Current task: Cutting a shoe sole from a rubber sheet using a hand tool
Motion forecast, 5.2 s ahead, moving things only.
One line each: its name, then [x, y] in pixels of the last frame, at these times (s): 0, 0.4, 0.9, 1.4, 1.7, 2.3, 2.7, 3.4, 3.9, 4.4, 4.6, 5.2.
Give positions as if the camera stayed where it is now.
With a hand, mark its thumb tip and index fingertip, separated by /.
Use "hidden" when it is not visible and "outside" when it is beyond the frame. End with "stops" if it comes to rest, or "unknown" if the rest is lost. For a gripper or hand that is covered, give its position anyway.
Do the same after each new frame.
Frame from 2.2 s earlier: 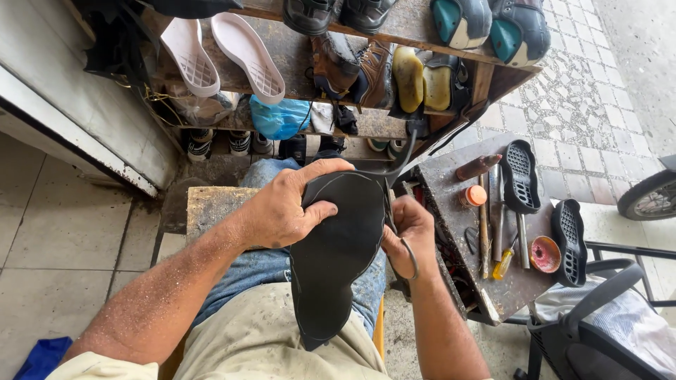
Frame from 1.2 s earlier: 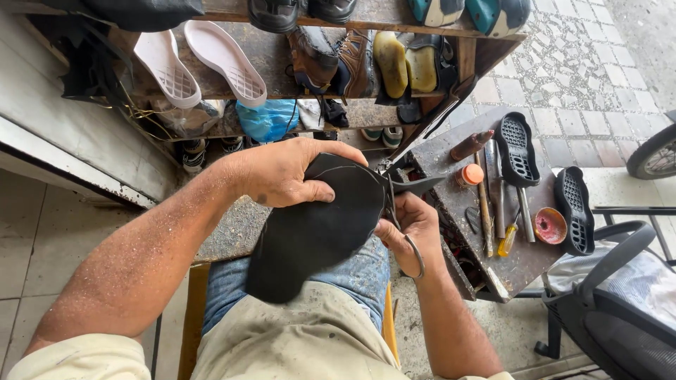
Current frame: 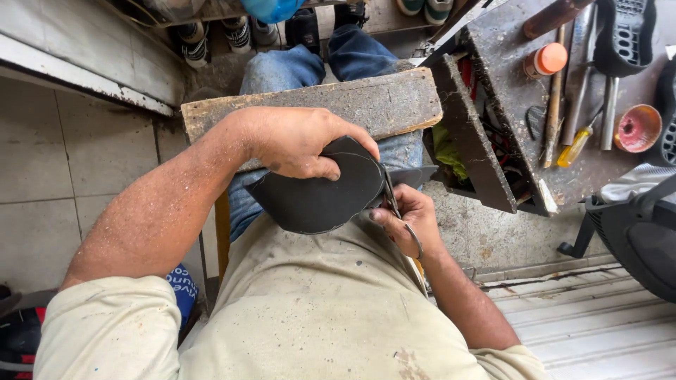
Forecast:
black rubber sole cutout: [319, 193] [320, 188] [304, 184] [318, 122] [297, 120] [232, 85] [222, 90] [230, 99] [242, 105] [250, 116] [255, 120] [270, 129]
metal scissors: [392, 198] [390, 196] [405, 177] [391, 128] [371, 139] [335, 144] [341, 146] [346, 141] [344, 142] [353, 147] [352, 149] [357, 153]
left hand: [335, 171]/[373, 153] [337, 170]/[370, 149] [319, 168]/[336, 143] [314, 189]/[306, 186] [304, 152]/[306, 143] [271, 124]/[253, 93] [275, 128]/[263, 106] [279, 134]/[269, 108] [289, 137]/[277, 117] [299, 151]/[291, 138] [300, 159]/[295, 150] [306, 195]/[299, 193]
right hand: [374, 213]/[385, 209] [371, 213]/[381, 203] [372, 192]/[386, 176] [357, 140]/[371, 114] [330, 150]/[349, 115] [310, 157]/[317, 164] [320, 153]/[327, 170] [326, 150]/[335, 164] [325, 151]/[336, 165] [333, 162]/[349, 171] stops

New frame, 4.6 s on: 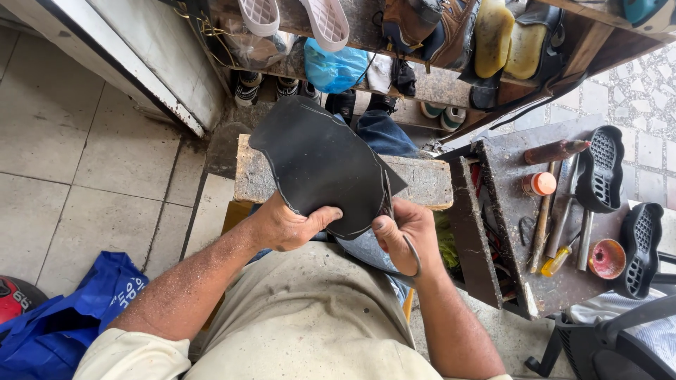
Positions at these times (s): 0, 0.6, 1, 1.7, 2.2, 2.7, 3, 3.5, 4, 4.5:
black rubber sole cutout: [321, 165] [325, 175] [325, 183] [324, 169] [326, 155] [330, 162] [335, 168] [336, 175] [338, 181] [339, 185]
metal scissors: [390, 209] [392, 213] [386, 218] [387, 208] [367, 217] [367, 220] [364, 218] [366, 213] [370, 210] [373, 204]
left hand: [349, 206]/[343, 197] [338, 237]/[331, 234] [324, 235]/[332, 221] [324, 237]/[344, 213] [334, 181]/[328, 145] [332, 194]/[326, 146] [335, 204]/[337, 162] [336, 207]/[341, 174] [338, 213]/[344, 181] [343, 215]/[349, 187]
right hand: [372, 216]/[380, 230] [374, 214]/[379, 227] [365, 225]/[378, 234] [358, 218]/[366, 206] [349, 223]/[348, 218] [349, 223]/[355, 237] [345, 217]/[346, 228] [351, 215]/[353, 233] [361, 214]/[365, 196] [368, 203]/[368, 188]

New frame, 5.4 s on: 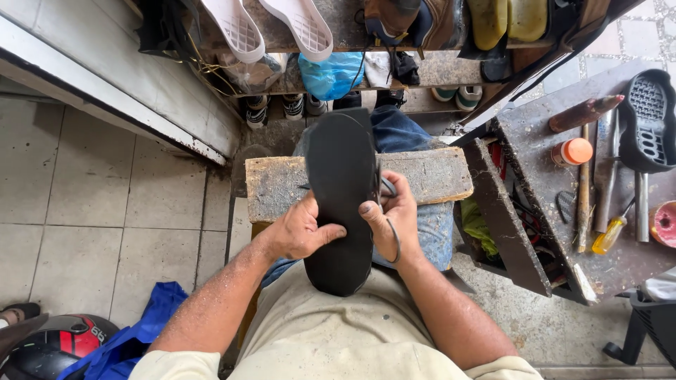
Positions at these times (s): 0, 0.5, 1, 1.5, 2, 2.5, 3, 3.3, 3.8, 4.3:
black rubber sole cutout: [341, 198] [324, 208] [284, 216] [269, 220] [251, 240] [218, 252] [210, 245] [204, 244] [242, 236] [269, 189]
metal scissors: [381, 195] [403, 172] [400, 194] [404, 194] [406, 192] [402, 198] [402, 209] [426, 205] [407, 216] [463, 259]
left hand: [346, 230]/[351, 196] [349, 226]/[353, 193] [361, 159]/[358, 146] [362, 165]/[360, 155] [362, 176]/[362, 164] [353, 187]/[355, 175] [350, 198]/[351, 189] [339, 205]/[346, 196] [351, 216]/[361, 206] [243, 174]/[223, 161]
right hand: [367, 202]/[376, 177] [372, 179]/[387, 164] [365, 197]/[367, 178] [376, 194]/[380, 197] [380, 199]/[391, 203] [380, 207]/[391, 210] [378, 220]/[395, 221] [391, 215]/[410, 217] [382, 220]/[398, 218] [437, 258]/[443, 258]

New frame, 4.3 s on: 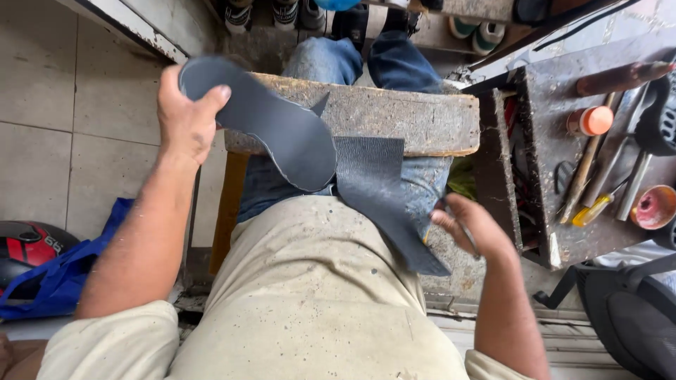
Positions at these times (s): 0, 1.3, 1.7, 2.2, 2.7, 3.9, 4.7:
black rubber sole cutout: [264, 121] [292, 146] stops
metal scissors: [456, 220] [417, 199] [470, 191] [460, 188] [434, 217] [430, 201] [432, 207]
black rubber sheet with traced outline: [380, 195] [387, 138] [394, 134] [420, 157] [392, 180] [401, 199] [393, 202]
left hand: [223, 91]/[197, 69] [304, 160]/[317, 146] [368, 132]/[370, 109] [377, 145]/[382, 125] [350, 169]/[355, 156] [363, 189]/[372, 182] [352, 203]/[367, 193]
right hand: [430, 215]/[434, 215] [409, 198]/[410, 192] [428, 195]/[451, 182] [427, 193]/[443, 178] [413, 218]/[401, 195] [415, 206]/[412, 210] [416, 223]/[427, 192]

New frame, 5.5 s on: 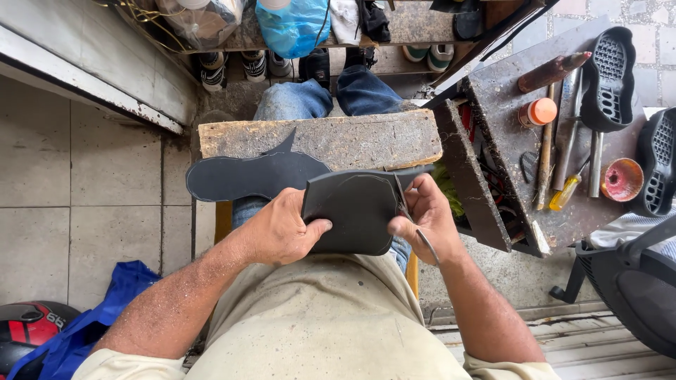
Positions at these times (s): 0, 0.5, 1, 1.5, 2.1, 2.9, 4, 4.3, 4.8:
metal scissors: [407, 211] [405, 208] [417, 209] [424, 210] [466, 196] [434, 179] [393, 191] stops
black rubber sheet with traced outline: [351, 211] [350, 210] [354, 213] [359, 212] [372, 207] [370, 132] [336, 124] [336, 128] [336, 135]
left hand: [319, 220]/[332, 215] [323, 220]/[338, 212] [330, 217]/[346, 208] [332, 216]/[342, 211] [338, 206]/[354, 195] [366, 174]/[361, 171] [349, 161]/[352, 144] [351, 171]/[351, 154] [349, 177]/[349, 165]
right hand: [384, 227]/[394, 185] [386, 221]/[395, 188] [394, 226]/[404, 178] [400, 224]/[408, 184] [436, 210]/[450, 179] [400, 171]/[414, 153] [382, 197]/[375, 209] [388, 191]/[372, 199] [380, 192]/[374, 203]

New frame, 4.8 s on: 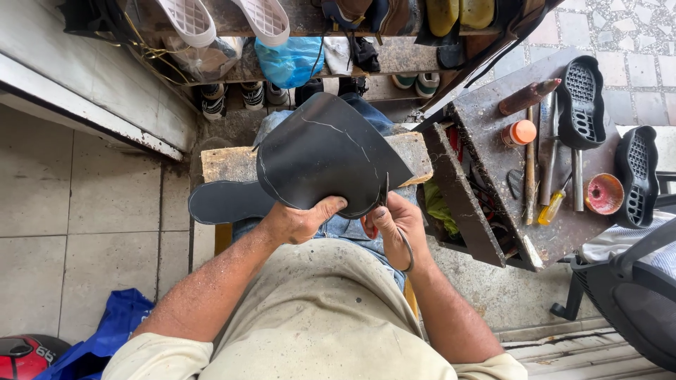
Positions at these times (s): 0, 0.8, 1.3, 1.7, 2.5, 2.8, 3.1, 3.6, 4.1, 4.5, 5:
metal scissors: [382, 208] [379, 212] [378, 226] [380, 226] [383, 228] [382, 228] [381, 230] [382, 231] [382, 229] [382, 234] [378, 238]
black rubber sheet with traced outline: [330, 155] [326, 168] [324, 168] [329, 189] [331, 185] [329, 193] [327, 191] [330, 197] [329, 199] [333, 188] [329, 182]
left hand: [344, 194]/[343, 183] [343, 201]/[339, 193] [347, 205]/[335, 197] [349, 215]/[340, 209] [346, 232]/[344, 232] [343, 238]/[343, 241] [340, 240]/[342, 246] [341, 245]/[345, 238] [331, 257]/[341, 233] [325, 214]/[323, 190] [321, 218]/[322, 197]
right hand: [373, 207]/[368, 218] [365, 216]/[371, 235] [357, 238]/[360, 237] [358, 229]/[365, 238] [360, 229]/[368, 232] [361, 230]/[369, 239] [359, 226]/[367, 232] [361, 231]/[370, 235] [362, 231]/[373, 239] [360, 236]/[372, 241] [358, 239]/[368, 244]

